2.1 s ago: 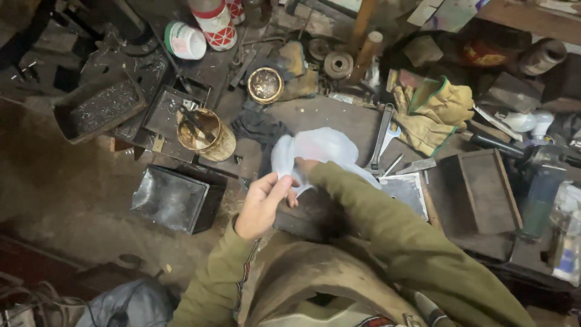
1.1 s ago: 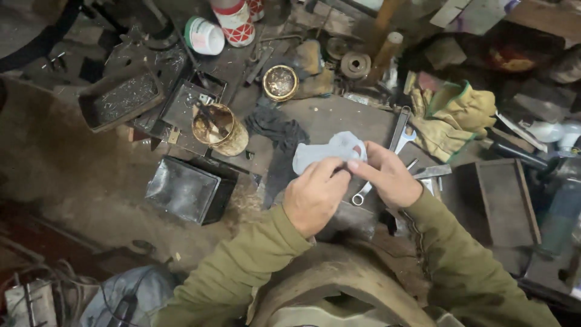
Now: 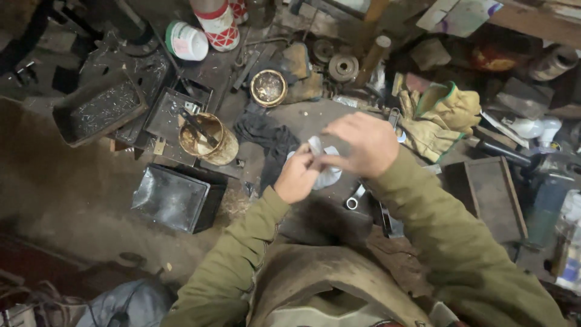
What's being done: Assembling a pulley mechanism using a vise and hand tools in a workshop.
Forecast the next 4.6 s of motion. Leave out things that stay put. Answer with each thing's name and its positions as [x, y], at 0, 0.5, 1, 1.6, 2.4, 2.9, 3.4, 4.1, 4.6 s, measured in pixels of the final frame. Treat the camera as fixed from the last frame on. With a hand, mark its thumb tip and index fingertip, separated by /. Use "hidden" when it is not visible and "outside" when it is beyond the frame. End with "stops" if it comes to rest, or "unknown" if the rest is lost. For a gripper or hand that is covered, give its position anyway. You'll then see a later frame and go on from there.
white plastic bag with pulley parts: [324, 168] [319, 168] [314, 164] [313, 161] [314, 161] [314, 159] [305, 161] [305, 132] [301, 106]
left hand: [321, 164]/[328, 164] [313, 151]/[310, 136] [295, 188]/[290, 190] [311, 161]/[321, 165] [320, 163]/[323, 165] [331, 172]/[311, 159] [311, 184]/[304, 184] [281, 208]/[273, 209] [249, 188]/[241, 188]
right hand: [322, 160]/[323, 138] [328, 170]/[322, 174] [347, 150]/[345, 139] [329, 172]/[326, 154] [327, 161]/[318, 140] [329, 165]/[324, 171] [327, 177]/[315, 151] [323, 115]/[316, 112] [321, 89]/[314, 88]

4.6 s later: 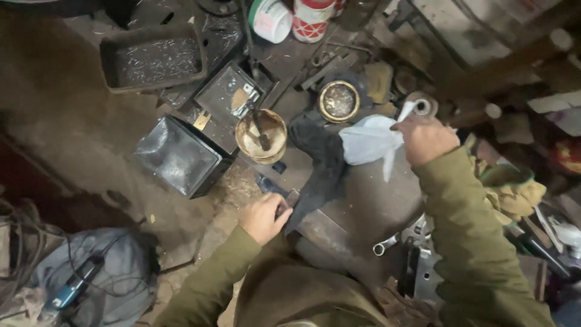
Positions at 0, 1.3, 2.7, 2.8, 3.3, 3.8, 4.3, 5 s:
small grease brush: [258, 127] [240, 153] [241, 167] [239, 167] [239, 160] [223, 172] [224, 163] [194, 188]
left hand: [290, 210]/[281, 206] [233, 162]/[226, 161] [222, 191]/[220, 189] [217, 194]/[215, 191] [216, 185]/[225, 166] [202, 195]/[205, 179] [210, 173]/[207, 175] [180, 216]/[176, 203]
right hand: [402, 134]/[394, 130] [255, 169]/[276, 108] [258, 169]/[277, 113] [258, 168]/[277, 112] [257, 169]/[276, 113] [259, 168]/[276, 114] [258, 167]/[275, 113] [329, 128]/[339, 77]

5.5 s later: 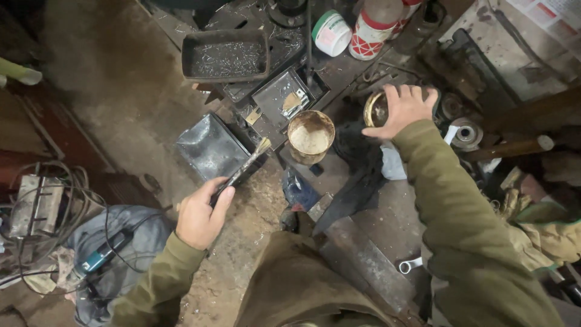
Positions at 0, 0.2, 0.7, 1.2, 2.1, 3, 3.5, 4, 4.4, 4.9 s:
grease tin can: [310, 136] [310, 136] [310, 136] [307, 138] hidden [361, 54] [346, 55] [351, 60] stops
round tin lid: [381, 110] [351, 111] [309, 134] [306, 132] hidden [356, 42] [344, 44] [356, 49] stops
small grease brush: [243, 167] [248, 170] [246, 178] [244, 184] [213, 120] [201, 109] [219, 113] [337, 55] [347, 51] [347, 51]
dark cloth rag: [358, 177] [358, 177] [358, 177] [358, 177] [358, 177] [358, 177] [358, 177] [358, 177] [359, 140] [346, 163]
left hand: [231, 190]/[227, 180] [235, 192]/[231, 181] [233, 202]/[229, 190] [232, 208]/[227, 197] [178, 141]/[190, 133] [175, 124]/[184, 117] [192, 131]/[196, 123] [314, 78]/[317, 55] [319, 92]/[318, 54] [311, 153]/[321, 173]
right hand: [367, 137]/[388, 88] [336, 139]/[369, 89] [301, 157]/[322, 106] [296, 155]/[313, 105] [266, 111]/[291, 62] [337, 67]/[377, 11] [327, 65]/[365, 19] [338, 102]/[377, 72] [346, 168]/[361, 151] [316, 171]/[322, 166]

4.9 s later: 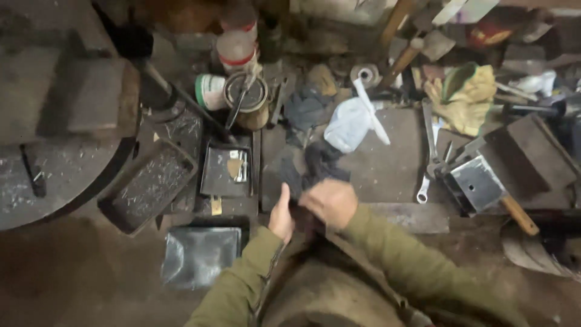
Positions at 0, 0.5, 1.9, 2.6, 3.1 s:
white plastic bag with pulley parts: [351, 124] [351, 124] [311, 78] [300, 93] [300, 93]
dark cloth rag: [320, 173] [321, 174] [326, 179] [324, 179] [365, 212]
left hand: [286, 187]/[306, 193] [314, 193]/[320, 190] [326, 192]/[312, 163] [328, 174]/[327, 170] [384, 193]/[386, 188]
right hand: [306, 199]/[307, 192] [335, 209]/[337, 200] [326, 59]/[324, 49] [343, 185]/[335, 160] [407, 204]/[405, 188]

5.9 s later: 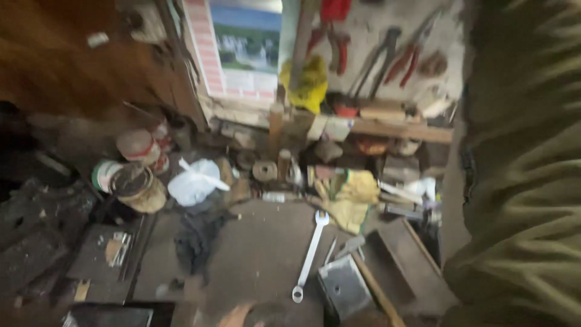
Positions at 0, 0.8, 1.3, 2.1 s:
silver combination wrench: [310, 256] [295, 257] outside outside
left hand: outside/[251, 316] [291, 274]/[287, 266] outside outside
right hand: [383, 43]/[387, 18] outside outside outside

